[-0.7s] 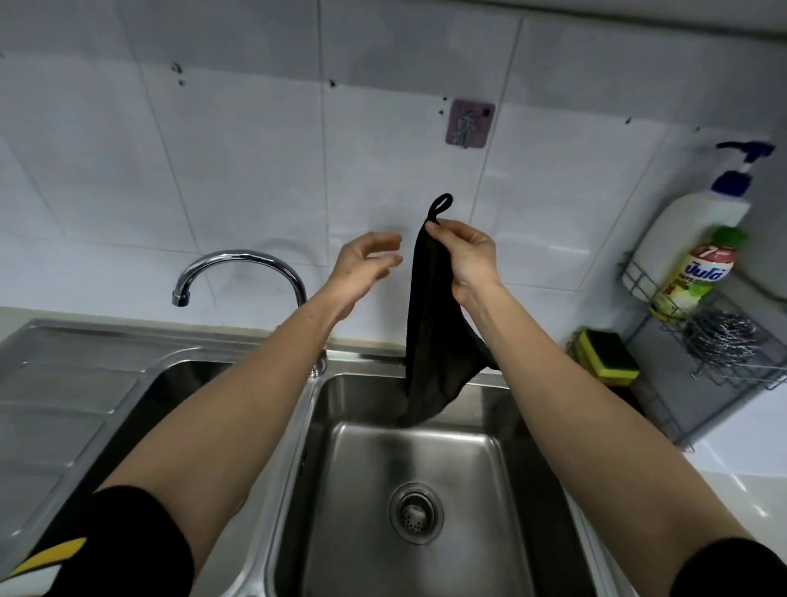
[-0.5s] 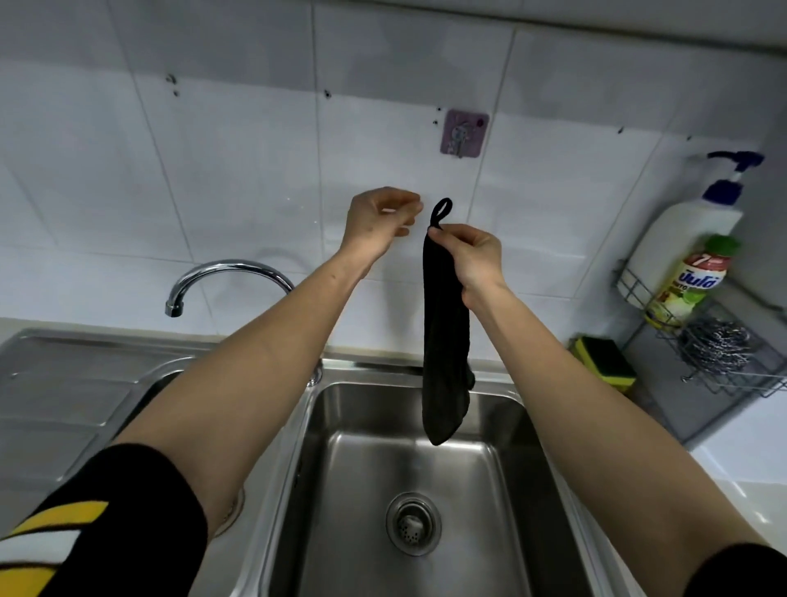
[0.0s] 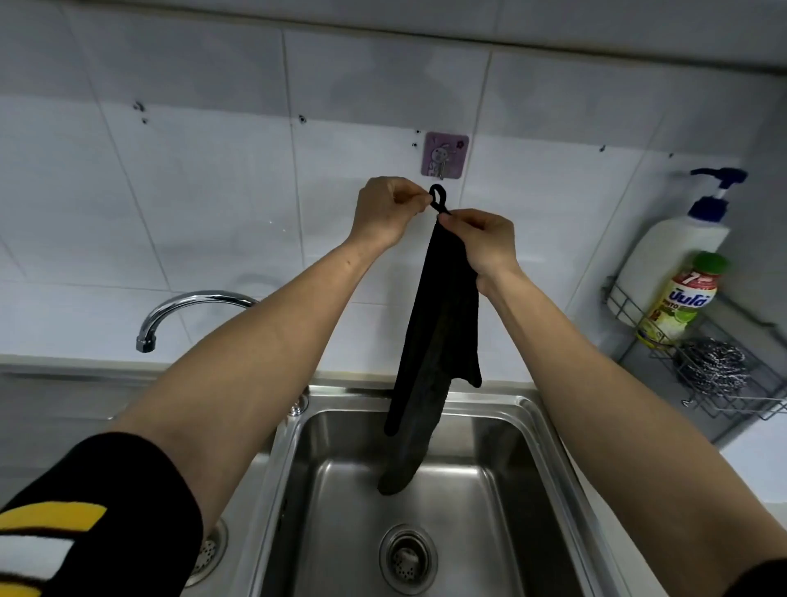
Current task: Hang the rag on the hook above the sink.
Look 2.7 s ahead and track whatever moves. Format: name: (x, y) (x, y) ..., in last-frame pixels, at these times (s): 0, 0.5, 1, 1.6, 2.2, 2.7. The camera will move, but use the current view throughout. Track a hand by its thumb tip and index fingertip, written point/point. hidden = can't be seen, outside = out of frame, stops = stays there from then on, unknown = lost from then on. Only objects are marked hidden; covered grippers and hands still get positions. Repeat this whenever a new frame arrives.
black rag with hanging loop: (435, 338) (437, 306) (431, 311) (430, 325) (419, 325) (417, 318)
left hand: (428, 197)/(428, 201) (436, 177)/(434, 187) (425, 220)/(431, 239) (396, 331)/(392, 341) (364, 328)/(359, 325) (371, 311)/(367, 311)
right hand: (441, 216)/(441, 218) (441, 196)/(444, 200) (438, 220)/(434, 224) (458, 326)/(455, 323) (497, 332)/(497, 328) (477, 322)/(488, 315)

